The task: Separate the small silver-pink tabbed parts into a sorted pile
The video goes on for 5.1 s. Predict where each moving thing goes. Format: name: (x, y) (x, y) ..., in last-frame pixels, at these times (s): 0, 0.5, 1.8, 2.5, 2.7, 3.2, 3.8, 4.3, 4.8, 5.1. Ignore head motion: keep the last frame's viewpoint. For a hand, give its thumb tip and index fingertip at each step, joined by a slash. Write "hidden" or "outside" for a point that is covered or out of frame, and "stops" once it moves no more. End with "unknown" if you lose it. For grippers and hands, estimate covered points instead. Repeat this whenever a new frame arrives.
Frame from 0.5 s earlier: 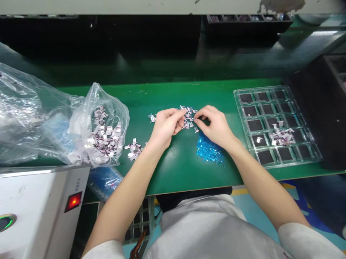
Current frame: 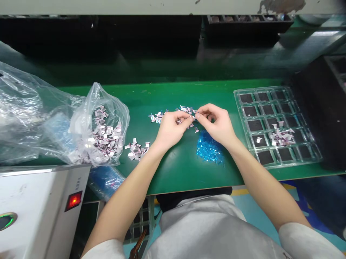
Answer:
handful of silver-pink tabbed parts: (180, 120) (179, 120) hidden (183, 125) (181, 126) (179, 126) (176, 122) (187, 130) (179, 127) (182, 127)
small silver-pink tabbed part: hidden hidden (191, 120) (193, 117) (192, 118) (190, 111) hidden hidden hidden hidden
small silver-pink tabbed part: (197, 130) (197, 130) (197, 130) (197, 130) (197, 130) (197, 130) (197, 130) (196, 130) (196, 129) (195, 122)
left hand: (194, 118)/(194, 123) (190, 119)/(191, 125) (193, 116)/(192, 119) (194, 118)/(191, 123) (194, 111)/(191, 123) (193, 105)/(182, 122) (188, 105)/(182, 119) (199, 110)/(197, 125) (195, 113)/(191, 118) (197, 109)/(194, 120)
right hand: (196, 115)/(197, 117) (195, 120)/(192, 123) (194, 123)/(194, 127) (191, 122)/(189, 114) (191, 122)/(186, 119) (199, 113)/(194, 108) (206, 125)/(201, 121) (193, 121)/(196, 117) (198, 130)/(194, 128) (195, 124)/(196, 124)

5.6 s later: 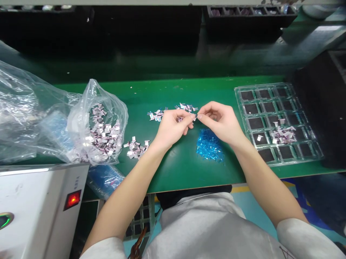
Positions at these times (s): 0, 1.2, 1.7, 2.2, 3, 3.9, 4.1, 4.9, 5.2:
handful of silver-pink tabbed parts: (180, 119) (176, 122) (178, 119) (177, 120) (178, 118) (172, 118) (174, 119) (178, 117) (174, 116)
small silver-pink tabbed part: hidden (189, 123) (193, 115) hidden hidden hidden hidden hidden hidden
small silver-pink tabbed part: hidden hidden hidden hidden hidden (184, 124) (185, 125) (193, 114) hidden
left hand: (199, 115)/(195, 124) (190, 104)/(185, 115) (197, 115)/(193, 122) (184, 110)/(181, 116) (198, 115)/(193, 121) (179, 94)/(174, 111) (187, 96)/(178, 113) (197, 113)/(193, 119) (188, 110)/(188, 116)
right hand: (196, 116)/(198, 117) (192, 125)/(187, 122) (192, 115)/(198, 115) (198, 117)/(199, 119) (193, 116)/(193, 112) (187, 128)/(184, 124) (188, 129)/(186, 126) (192, 112)/(198, 114) (193, 115)/(195, 119)

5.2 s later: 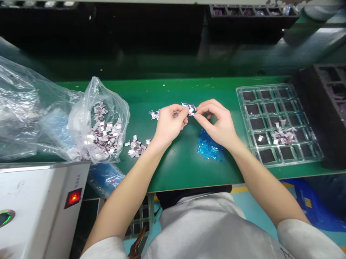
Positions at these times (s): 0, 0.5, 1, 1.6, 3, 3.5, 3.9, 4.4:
handful of silver-pink tabbed parts: (176, 115) (179, 120) (180, 121) (178, 117) (178, 116) (177, 115) (176, 120) (179, 116)
left hand: (190, 110)/(190, 115) (189, 103)/(180, 116) (191, 107)/(190, 114) (194, 112)/(192, 118) (194, 112)/(192, 117) (189, 109)/(186, 114) (188, 103)/(181, 115) (195, 112)/(192, 118)
right hand: (195, 114)/(197, 118) (195, 117)/(190, 116) (197, 117)/(194, 117) (196, 113)/(198, 113) (193, 111)/(195, 110) (200, 114)/(199, 116) (197, 113)/(193, 113) (194, 114)/(194, 113)

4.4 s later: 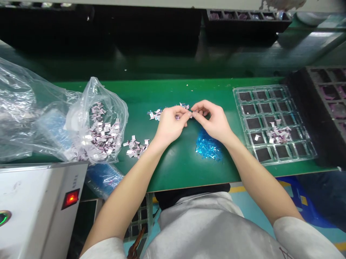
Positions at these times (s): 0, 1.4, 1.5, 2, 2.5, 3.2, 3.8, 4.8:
left hand: (193, 112)/(191, 118) (189, 102)/(182, 112) (192, 107)/(187, 112) (194, 112)/(190, 116) (195, 113)/(192, 118) (183, 95)/(177, 114) (197, 110)/(189, 118) (180, 95)/(177, 112)
right hand: (192, 114)/(192, 113) (191, 115)/(191, 118) (191, 114)/(192, 115) (196, 107)/(197, 108) (194, 112)/(194, 115) (197, 116)/(195, 119) (192, 111)/(196, 111) (187, 108)/(184, 108)

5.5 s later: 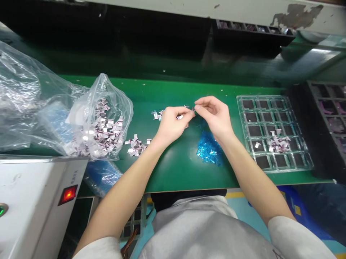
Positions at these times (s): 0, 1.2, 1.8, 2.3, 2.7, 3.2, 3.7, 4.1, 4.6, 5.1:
handful of silver-pink tabbed parts: (180, 117) (177, 119) (177, 113) (178, 117) (178, 118) (178, 117) (175, 113) (178, 114) (172, 117) (177, 113)
left hand: (194, 112)/(193, 123) (189, 101)/(185, 113) (195, 107)/(189, 113) (185, 100)/(181, 110) (188, 98)/(184, 111) (186, 102)/(186, 109) (190, 109)/(189, 114) (183, 107)/(182, 110) (184, 93)/(175, 112) (196, 107)/(191, 112)
right hand: (193, 106)/(196, 105) (194, 111)/(191, 113) (190, 108)/(195, 108) (197, 112)/(197, 116) (190, 113)/(188, 115) (189, 113)/(184, 112) (190, 109)/(192, 109) (195, 109)/(194, 113) (191, 113)/(188, 111) (188, 107)/(193, 105)

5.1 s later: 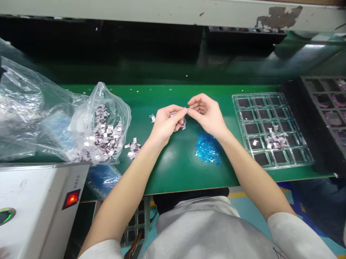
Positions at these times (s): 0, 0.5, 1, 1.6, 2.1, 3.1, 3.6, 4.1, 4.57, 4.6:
handful of silver-pink tabbed parts: (173, 115) (168, 113) (165, 117) (173, 119) (170, 114) (160, 114) (173, 124) (162, 118) (175, 123) (176, 123)
small silver-pink tabbed part: hidden hidden (173, 130) (173, 130) (172, 130) (172, 131) (173, 118) hidden hidden hidden
small silver-pink tabbed part: hidden hidden hidden hidden hidden hidden hidden (174, 123) (185, 110) (186, 110)
left hand: (191, 108)/(187, 114) (183, 105)/(180, 113) (167, 99)/(165, 111) (182, 102)/(179, 112) (187, 107)/(183, 115) (166, 87)/(161, 110) (185, 94)/(180, 114) (169, 86)/(161, 109) (192, 103)/(182, 118) (194, 105)/(183, 120)
right hand: (183, 109)/(188, 106) (182, 110)/(186, 112) (188, 110)/(182, 108) (187, 112)/(184, 114) (181, 108)/(187, 106) (174, 131)/(172, 134) (178, 114)/(175, 116) (180, 125)/(176, 127) (181, 113)/(181, 111) (181, 114)/(181, 111)

